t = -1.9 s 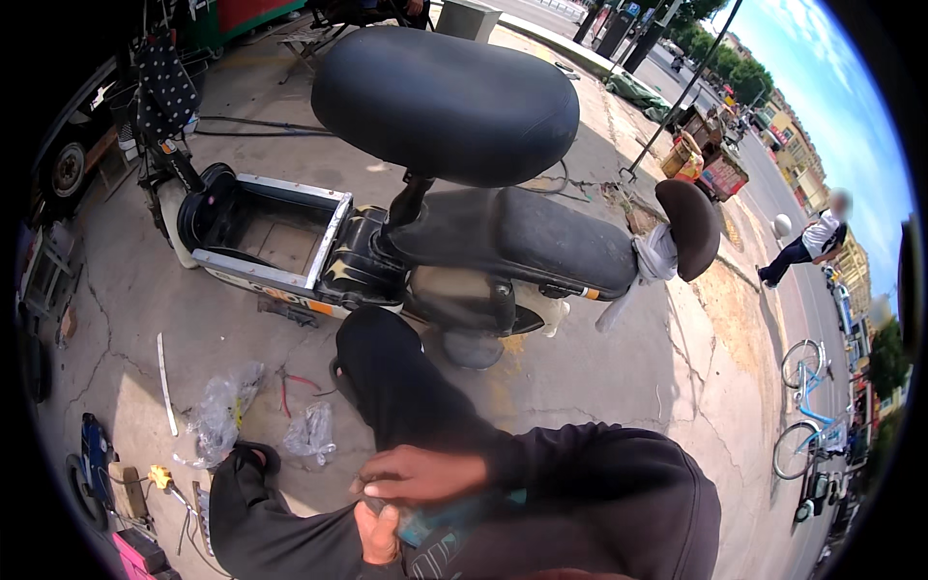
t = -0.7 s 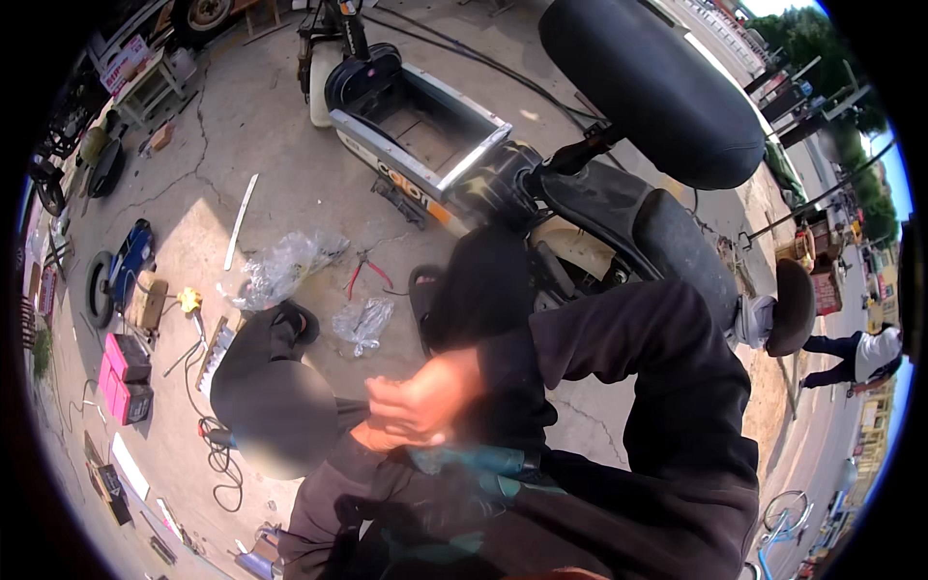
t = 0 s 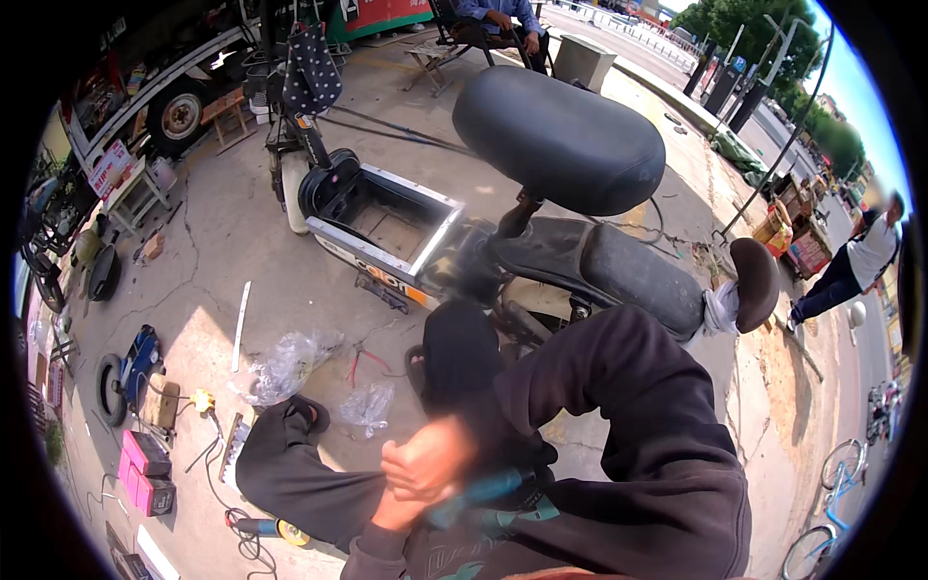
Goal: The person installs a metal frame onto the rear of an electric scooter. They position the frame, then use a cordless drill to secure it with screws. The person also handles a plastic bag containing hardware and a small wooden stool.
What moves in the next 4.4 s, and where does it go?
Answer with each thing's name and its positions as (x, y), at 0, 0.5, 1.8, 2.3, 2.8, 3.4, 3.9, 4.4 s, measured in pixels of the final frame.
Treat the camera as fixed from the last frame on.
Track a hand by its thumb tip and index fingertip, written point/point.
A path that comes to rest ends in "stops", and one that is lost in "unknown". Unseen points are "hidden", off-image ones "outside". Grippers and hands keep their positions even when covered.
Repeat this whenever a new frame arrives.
teal cordless drill: (464, 500) (515, 509) (505, 502) (481, 493) (525, 402) (482, 363) (504, 351) (403, 284)
left hand: (441, 475)/(438, 464) (454, 487)/(454, 476) (470, 499)/(468, 496) (456, 472)/(456, 467) (487, 355)/(525, 337) (500, 401)/(481, 358) (488, 401)/(478, 359) (381, 423)/(357, 404)
right hand: (407, 492)/(399, 482) (447, 540)/(413, 536) (460, 496)/(426, 499) (425, 466)/(416, 461) (531, 400)/(538, 372) (491, 407)/(464, 405) (502, 392)/(467, 372) (400, 305)/(396, 314)

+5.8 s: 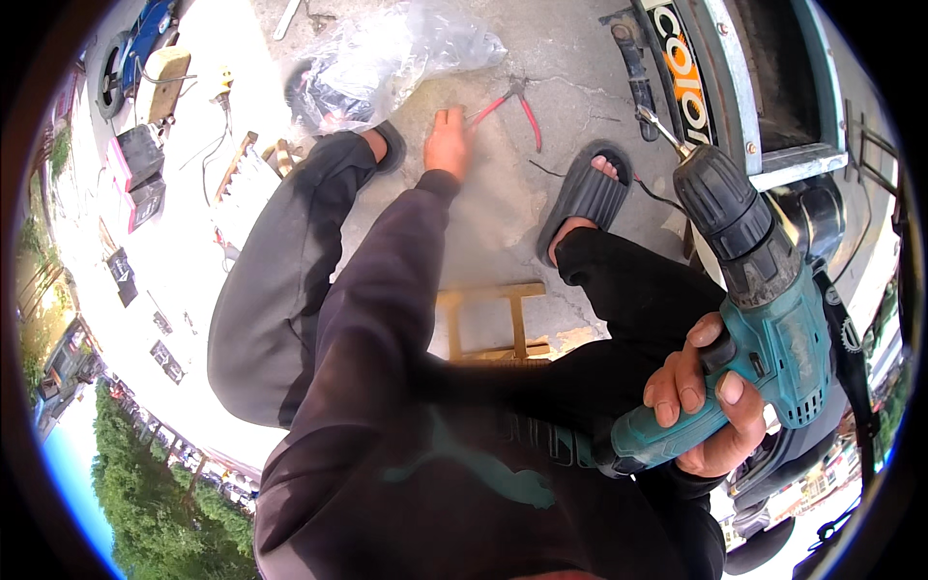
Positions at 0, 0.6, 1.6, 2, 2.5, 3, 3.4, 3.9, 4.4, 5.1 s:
teal cordless drill: (773, 322) (763, 311) (764, 313) (765, 313) (761, 324) (758, 316) (753, 309) (750, 310) (708, 138) (539, 43)
red-handled pliers: (515, 101) (515, 101) (515, 101) (510, 100) outside outside stops
large clear plastic bag of screws: (394, 61) (394, 61) (394, 61) (394, 61) (394, 61) (379, 62) (419, 44) (402, 69) (438, 66) (450, 77)
left hand: (472, 130)/(466, 112) (490, 137)/(492, 128) (510, 120)/(508, 120) (492, 116)/(491, 108) outside (415, 12)/(419, 11) (460, 31)/(451, 20) (446, 75)/(432, 62) (549, 84)/(527, 51) (417, 59)/(410, 49)
right hand: (735, 373)/(700, 322) (720, 358)/(684, 300) (720, 370)/(683, 317) (727, 365)/(683, 319) (723, 368)/(677, 315) (717, 363)/(678, 309) (710, 367)/(665, 315) (709, 371)/(665, 314) (671, 228)/(626, 189) (531, 77)/(541, 78)

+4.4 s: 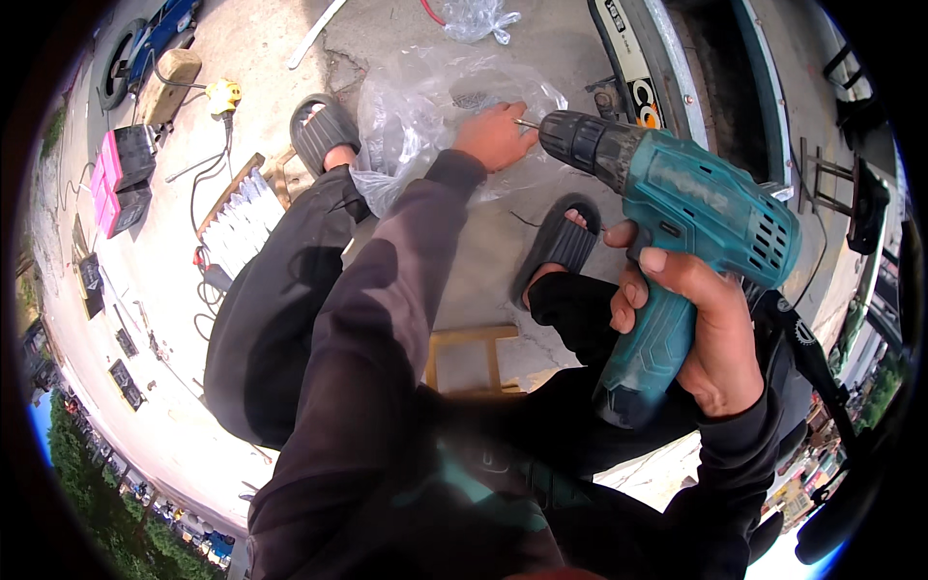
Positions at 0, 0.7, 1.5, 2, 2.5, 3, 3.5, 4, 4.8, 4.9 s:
teal cordless drill: (682, 188) (536, 105) (510, 95) (509, 110) (523, 129) (537, 99) (528, 100) (526, 101) (655, 422) (668, 479)
large clear plastic bag of screws: (442, 116) (447, 127) (415, 106) (403, 111) (403, 111) (443, 131) stops
left hand: (540, 142)/(522, 111) (421, 107)/(416, 96) (383, 115)/(387, 97) (206, 160)/(196, 126) (398, 119)/(392, 107) (447, 195)/(449, 192) (434, 113)/(435, 97) (436, 121)/(430, 116) (518, 141)/(529, 134) (588, 222)/(601, 205)
right hand: (657, 249)/(621, 227) (526, 135)/(533, 137) (503, 135)/(513, 143) (498, 144)/(506, 154) (510, 162)/(519, 163) (514, 125)/(519, 131) (506, 128)/(510, 130) (506, 126)/(510, 134) (595, 471)/(601, 434) (614, 506)/(623, 470)

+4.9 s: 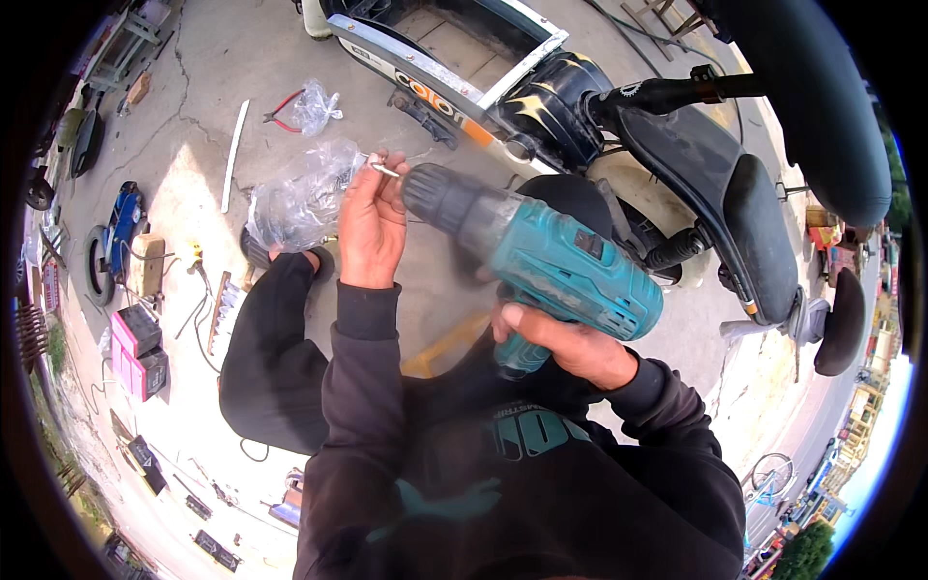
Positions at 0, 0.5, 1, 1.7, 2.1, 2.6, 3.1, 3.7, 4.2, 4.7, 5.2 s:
teal cordless drill: (548, 261) (663, 341) (670, 359) (655, 324) (634, 108) (571, 50) (562, 43) (557, 44) (559, 44) (568, 50) (548, 42)
small silver screw: (368, 164) (495, 237) (517, 268) (524, 246) (508, 98) (507, 97) (508, 99) (509, 100) (508, 98) (510, 101) hidden
left hand: (368, 164)/(380, 153) (453, 245)/(488, 227) (474, 270)/(518, 255) (507, 249)/(530, 230) (503, 97)/(515, 95) (501, 98)/(515, 91) (500, 100)/(515, 94) (500, 101)/(513, 95) (502, 101)/(513, 94) (502, 104)/(513, 97) (509, 141)/(503, 130)
right hand: (506, 315)/(493, 281) (614, 387)/(597, 345) (621, 401)/(607, 360) (616, 357)/(612, 326) (615, 156)/(619, 154) (568, 87)/(582, 93) (562, 78)/(570, 77) (560, 77)/(566, 77) (564, 80)/(572, 83) (578, 92)/(576, 86) (566, 84)/(573, 85)

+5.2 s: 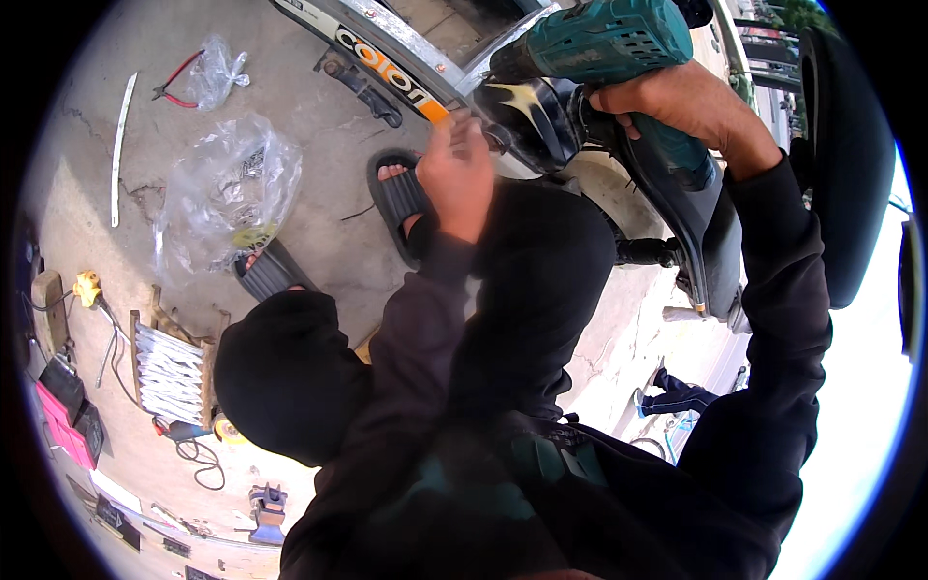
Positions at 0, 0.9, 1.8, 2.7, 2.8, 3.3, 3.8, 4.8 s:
teal cordless drill: (587, 41) (680, 70) (703, 79) (707, 74) (709, 74) (713, 71) (710, 71) (651, 72)
left hand: (480, 130)/(471, 115) (696, 75)/(665, 41) (692, 66)/(659, 29) (697, 55)/(657, 24) (699, 62)/(654, 29) (696, 59)/(652, 31) (700, 61)/(654, 31) (674, 180)/(648, 95)
right hand: (600, 101)/(600, 99) (620, 127)/(613, 76) (673, 150)/(670, 98) (675, 154)/(674, 104) (675, 154)/(674, 104) (684, 155)/(680, 105) (674, 151)/(674, 99) (641, 151)/(628, 120)

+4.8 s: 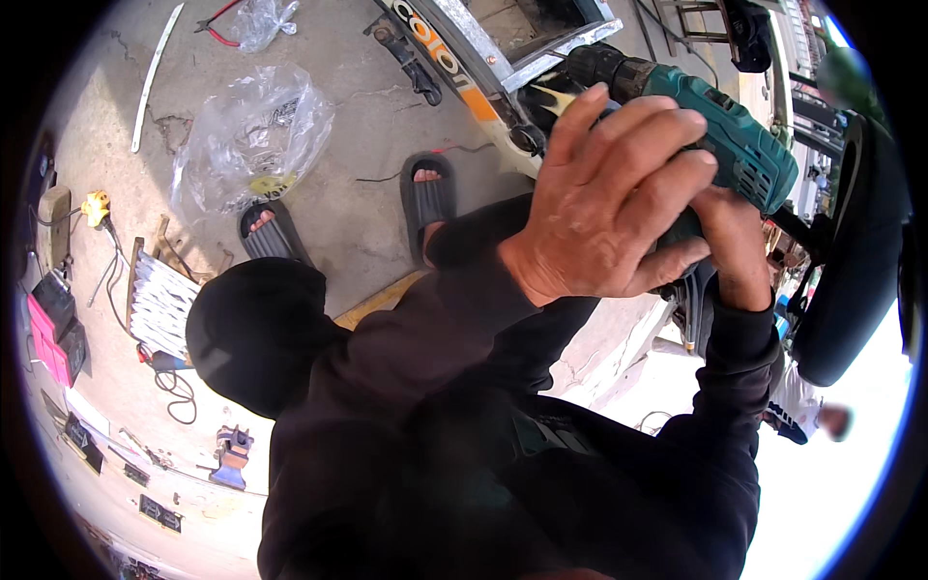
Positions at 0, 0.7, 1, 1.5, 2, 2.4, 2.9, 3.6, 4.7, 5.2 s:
teal cordless drill: (703, 119) (696, 253) (650, 333) (641, 408) (639, 420) (654, 449) (550, 473) (524, 514) (571, 340) (585, 391)
left hand: (697, 234)/(694, 147) (403, 184)/(397, 183) (399, 186)/(400, 187) (396, 162)/(397, 148) (421, 101)/(440, 113) (598, 383)/(626, 315) (559, 485)/(623, 416) (536, 521)/(573, 447) (621, 288)/(638, 295) (631, 336)/(646, 345)
right hand: (674, 194)/(669, 159) (642, 294)/(627, 255) (605, 382)/(596, 348) (608, 433)/(603, 413) (606, 445)/(606, 415) (613, 468)/(648, 448) (558, 458)/(605, 461) (554, 463)/(607, 467) (536, 568)/(538, 570) (534, 565)/(535, 567)

